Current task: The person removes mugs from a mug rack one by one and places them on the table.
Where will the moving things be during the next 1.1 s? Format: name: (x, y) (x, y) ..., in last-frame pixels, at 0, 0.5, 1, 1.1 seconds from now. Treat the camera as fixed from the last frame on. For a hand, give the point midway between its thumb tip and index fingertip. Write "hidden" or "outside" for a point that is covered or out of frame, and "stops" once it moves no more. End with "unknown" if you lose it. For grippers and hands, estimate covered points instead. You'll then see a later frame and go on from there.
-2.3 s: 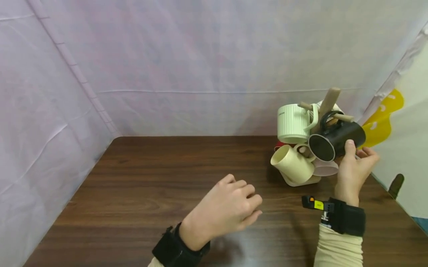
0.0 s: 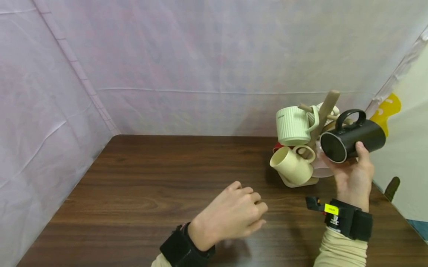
black mug: (353, 140) (358, 138) (364, 136) hidden
left hand: (258, 217) (248, 203) (236, 191) unknown

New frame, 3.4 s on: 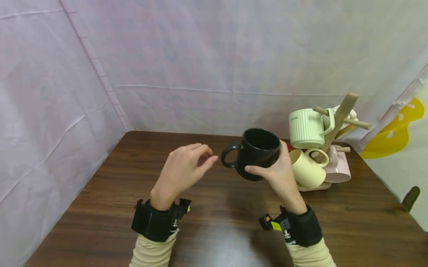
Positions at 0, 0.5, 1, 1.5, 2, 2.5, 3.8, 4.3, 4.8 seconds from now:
black mug: (257, 154) (252, 156) (246, 159) (240, 162) (236, 164) (237, 164) (208, 140) (197, 140) (188, 142)
left hand: (212, 158) (215, 161) (216, 163) (217, 168) (214, 171) (216, 168) (193, 148) (184, 147) (178, 149)
right hand: (256, 153) (250, 155) (243, 157) (237, 161) (234, 164) (236, 162) (247, 169) (246, 172) (245, 173)

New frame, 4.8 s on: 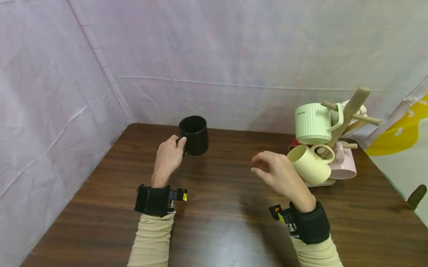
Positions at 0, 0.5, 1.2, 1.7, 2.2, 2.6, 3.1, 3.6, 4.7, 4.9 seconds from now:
black mug: (194, 135) (187, 138) (180, 143) stops
left hand: (181, 142) (176, 142) (172, 146) (171, 152) (170, 152) (170, 152) (172, 138) (200, 153) (215, 167) (222, 171)
right hand: (249, 167) (249, 168) (248, 168) (248, 168) (249, 168) (249, 168) (249, 167) (250, 167) (266, 156) (278, 150)

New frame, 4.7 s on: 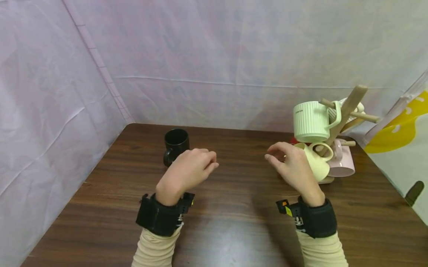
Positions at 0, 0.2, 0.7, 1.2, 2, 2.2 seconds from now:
left hand: (214, 167) (221, 170) (236, 180) (247, 190) (254, 198) unknown
right hand: (264, 155) (276, 149) (307, 138) (329, 126) (330, 113) unknown

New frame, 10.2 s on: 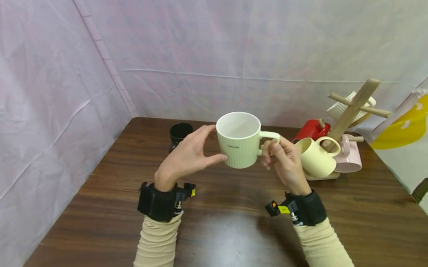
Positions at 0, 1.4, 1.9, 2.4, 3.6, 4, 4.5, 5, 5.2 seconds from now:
pale green ribbed mug: (239, 139) (233, 142) (231, 144) (232, 142) (221, 131) (219, 132) (217, 132) stops
left hand: (222, 143) (226, 140) (227, 140) (226, 138) (215, 129) (214, 129) (212, 130) stops
right hand: (270, 148) (264, 150) (263, 152) (264, 146) (262, 158) (260, 160) (259, 162) stops

